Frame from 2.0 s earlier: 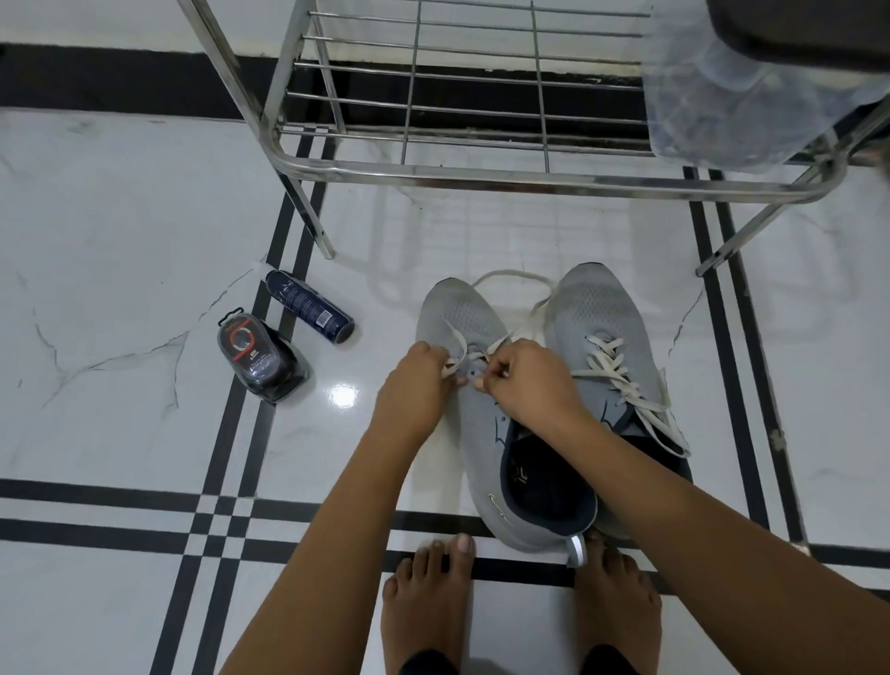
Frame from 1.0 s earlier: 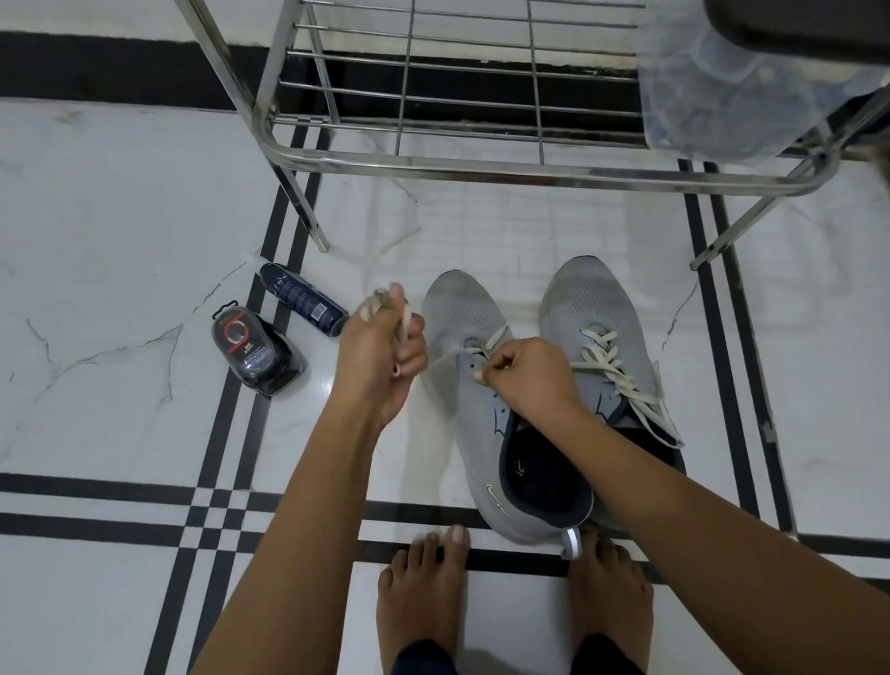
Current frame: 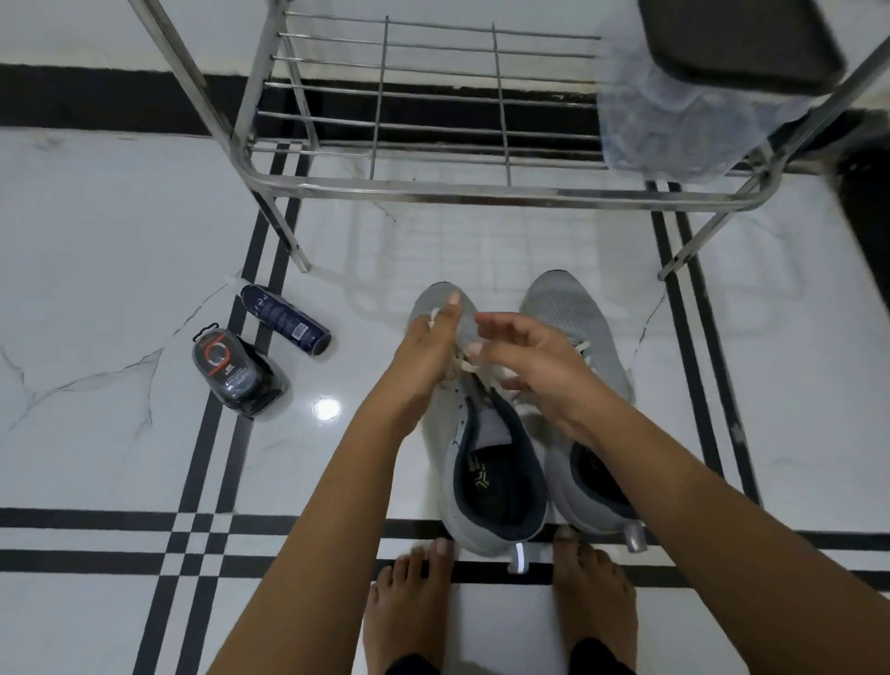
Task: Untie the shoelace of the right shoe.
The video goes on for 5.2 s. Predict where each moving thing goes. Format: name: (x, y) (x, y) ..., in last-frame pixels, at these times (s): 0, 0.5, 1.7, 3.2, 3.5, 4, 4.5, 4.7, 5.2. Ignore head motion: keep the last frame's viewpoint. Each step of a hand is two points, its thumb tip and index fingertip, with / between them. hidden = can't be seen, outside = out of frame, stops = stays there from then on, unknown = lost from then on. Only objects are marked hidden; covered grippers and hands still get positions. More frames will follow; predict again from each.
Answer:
grey sneaker: (591, 390) (591, 390) (577, 412) (563, 415) (563, 418) (573, 417) stops
white shoelace: (459, 355) (731, 326) (729, 391) stops
white shoelace: (580, 351) (580, 351) (577, 393) (567, 383) (568, 381) (573, 379) (574, 380) (567, 361) (573, 363)
left hand: (459, 289)/(474, 312) (710, 288)/(711, 325) (577, 409)/(570, 385) (505, 342)/(485, 345) (565, 426)/(542, 382) (546, 414)/(537, 400) (550, 408)/(543, 405) stops
right hand: (467, 346)/(470, 315) (701, 330)/(697, 334) (626, 388)/(628, 400) (652, 384)/(635, 394) (572, 420)/(596, 392) (614, 416)/(604, 388) (622, 409)/(606, 379) (563, 410)/(563, 397) (558, 417)/(556, 413)

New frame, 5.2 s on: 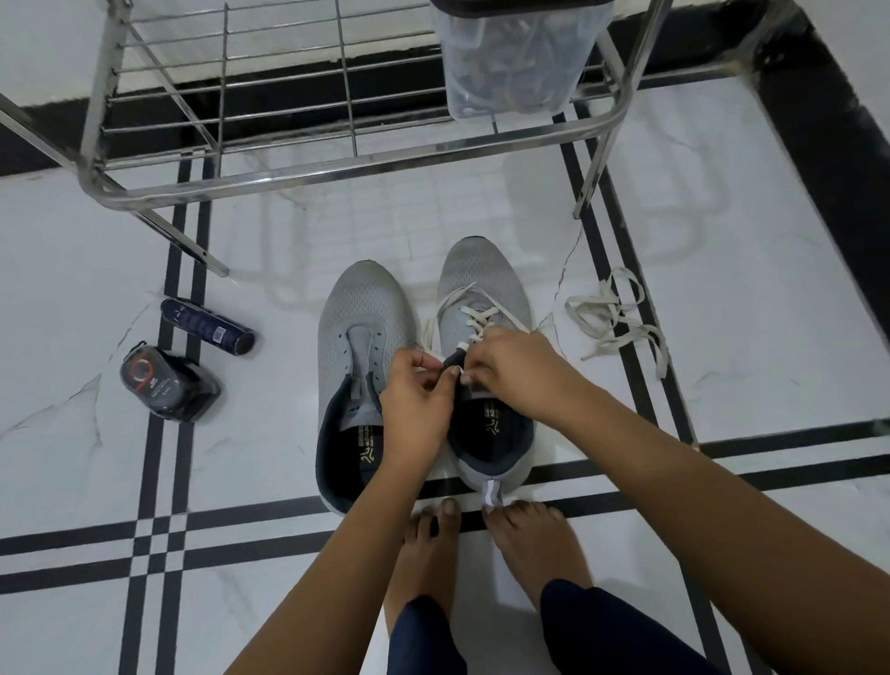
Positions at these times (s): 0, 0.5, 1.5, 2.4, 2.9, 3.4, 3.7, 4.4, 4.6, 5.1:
white shoelace: (473, 317) (491, 337) (480, 327) (471, 336) (465, 329) (461, 321) (483, 328) (476, 319) (492, 335) (508, 338)
left hand: (454, 366)/(439, 367) (454, 366)/(440, 364) (469, 334)/(450, 317) (404, 294)/(415, 310) (464, 357)/(456, 362) (441, 355)/(445, 361) (447, 351)/(451, 358) (445, 349)/(446, 354) stops
right hand: (459, 373)/(464, 368) (600, 265)/(591, 276) (509, 350)/(522, 366) (513, 357)/(520, 366) (493, 346)/(482, 335) (459, 352)/(462, 337) (503, 337)/(497, 312) (465, 343)/(474, 354) (512, 273)/(525, 293) (561, 264)/(563, 273)

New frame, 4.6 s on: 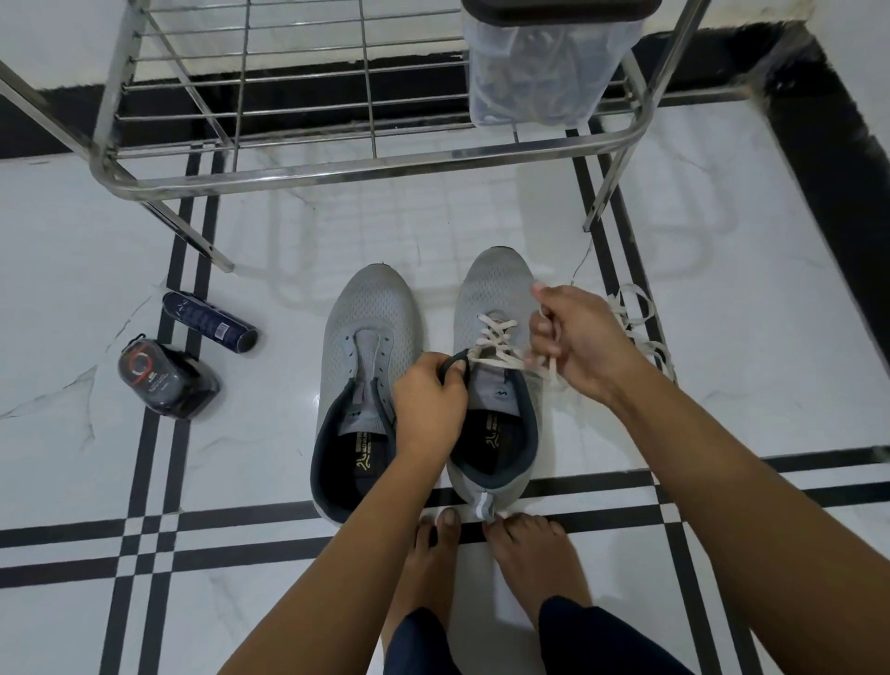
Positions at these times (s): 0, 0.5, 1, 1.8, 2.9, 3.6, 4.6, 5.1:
white shoelace: (503, 345) (519, 349) (501, 335) (508, 342) (485, 333) (481, 335) (485, 351) (485, 341)
left hand: (453, 357)/(453, 362) (451, 358)/(451, 363) (457, 322)/(452, 328) (505, 364)/(494, 354) (497, 350)/(476, 339) (464, 352)/(469, 343) (460, 348)/(465, 341) (457, 350)/(464, 345)
right hand: (526, 283)/(539, 304) (575, 276)/(578, 286) (529, 355)/(537, 354) (518, 358)/(523, 347) (497, 347)/(493, 323) (486, 339)/(487, 346) (487, 361)/(494, 363) (482, 357)/(491, 343)

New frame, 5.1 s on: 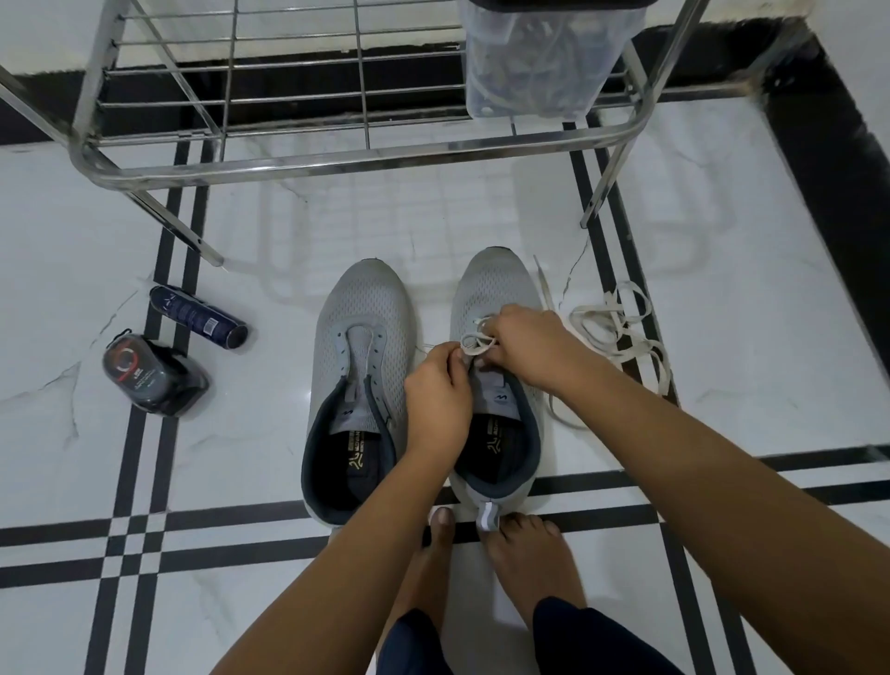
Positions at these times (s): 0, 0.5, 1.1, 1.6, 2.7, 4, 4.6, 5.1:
white shoelace: (481, 338) (500, 336) (495, 332) (495, 329) (492, 327) (485, 329) (475, 344) (496, 332)
left hand: (452, 347)/(460, 342) (474, 338)/(476, 319) (467, 324)/(467, 289) (478, 292)/(478, 293) (491, 330)/(463, 302) (464, 357)/(463, 351) stops
right hand: (478, 354)/(487, 340) (511, 334)/(544, 326) (516, 348)/(529, 359) (523, 341)/(528, 346) (518, 329)/(516, 319) (491, 342)/(508, 356) (485, 334)/(476, 318) (514, 297)/(520, 302)

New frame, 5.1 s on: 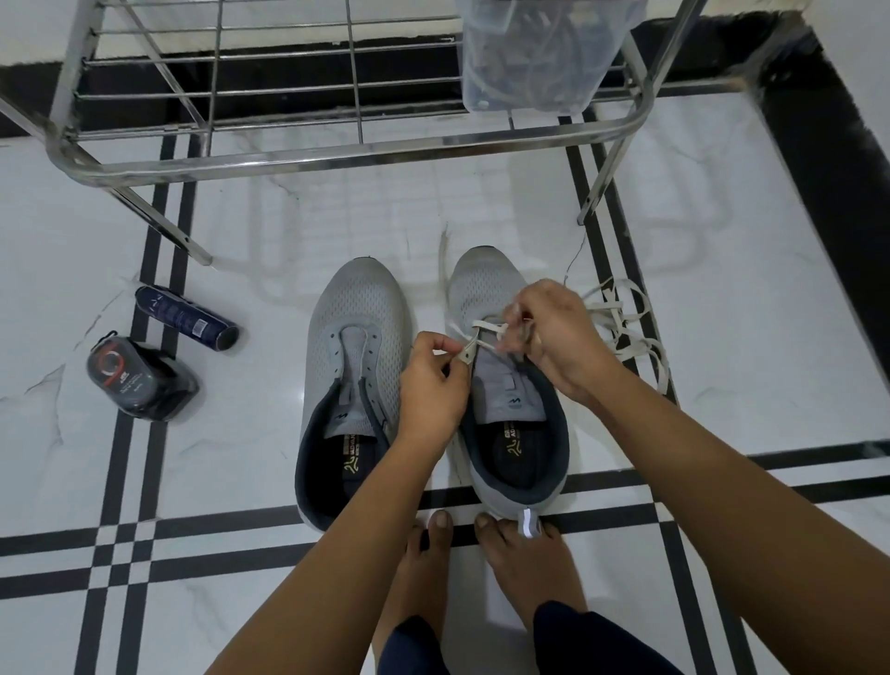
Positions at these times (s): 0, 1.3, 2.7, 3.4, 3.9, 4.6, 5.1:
grey sneaker: (503, 384) (506, 384) (510, 384) (515, 392) stops
white shoelace: (494, 333) (477, 335) (498, 315) (489, 335) (476, 336) (497, 330) (452, 331)
left hand: (455, 360)/(459, 351) (455, 362)/(461, 353) (447, 278)/(465, 283) (445, 281)/(447, 293) (425, 276)/(434, 283) (474, 339)/(455, 335) (411, 261)/(422, 277)
right hand: (511, 296)/(518, 301) (478, 342)/(481, 346) (533, 338)/(533, 338) (522, 343)/(524, 345) (520, 346)/(525, 350) (482, 353)/(503, 357) (505, 352)/(511, 361)

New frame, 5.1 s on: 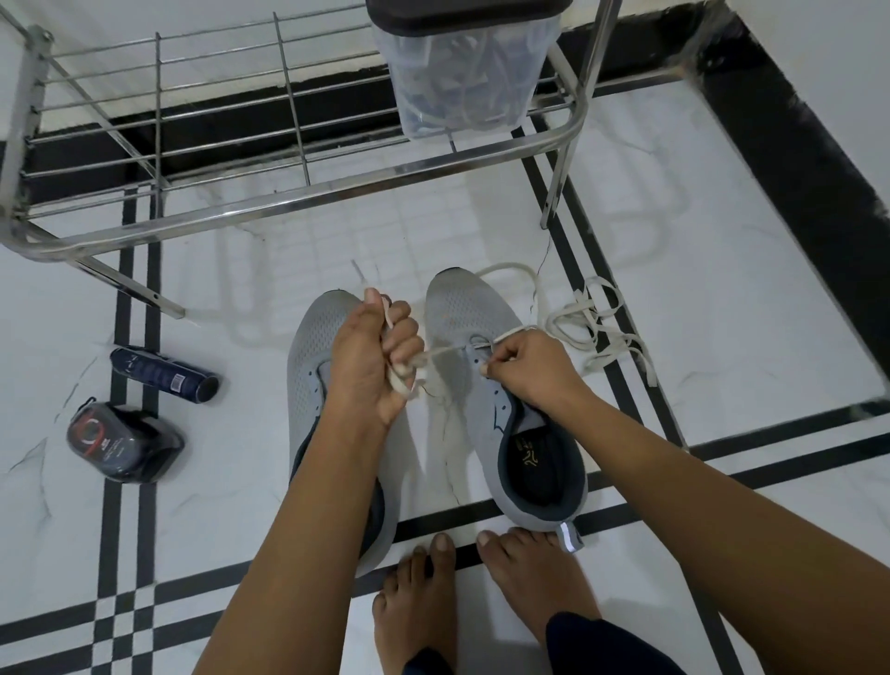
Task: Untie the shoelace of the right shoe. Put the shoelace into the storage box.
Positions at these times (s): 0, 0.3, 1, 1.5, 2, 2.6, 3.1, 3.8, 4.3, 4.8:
grey sneaker: (505, 404) (503, 403) (504, 403) (505, 403) (504, 402) (502, 402) (505, 400) (520, 406) (520, 406) (470, 401)
white shoelace: (424, 355) (469, 346) (470, 348) (450, 385) (432, 409) (435, 437) (444, 433) (524, 300) (605, 318) (605, 354)
left hand: (375, 292)/(386, 307) (462, 346)/(447, 361) (458, 344)/(453, 351) (460, 349)/(443, 354) (395, 312)/(396, 324) (434, 384)/(424, 361) (425, 414)/(430, 406) (532, 274)/(520, 267) (582, 304)/(558, 282) (451, 382)/(427, 361)
right hand: (484, 367)/(491, 375) (479, 365)/(485, 376) (484, 367)/(489, 380) (479, 366)/(489, 379) (482, 362)/(489, 372) (480, 364)/(489, 374) (485, 353)/(489, 341) (529, 316)/(530, 318) (606, 338)/(621, 333) (472, 375)/(496, 359)

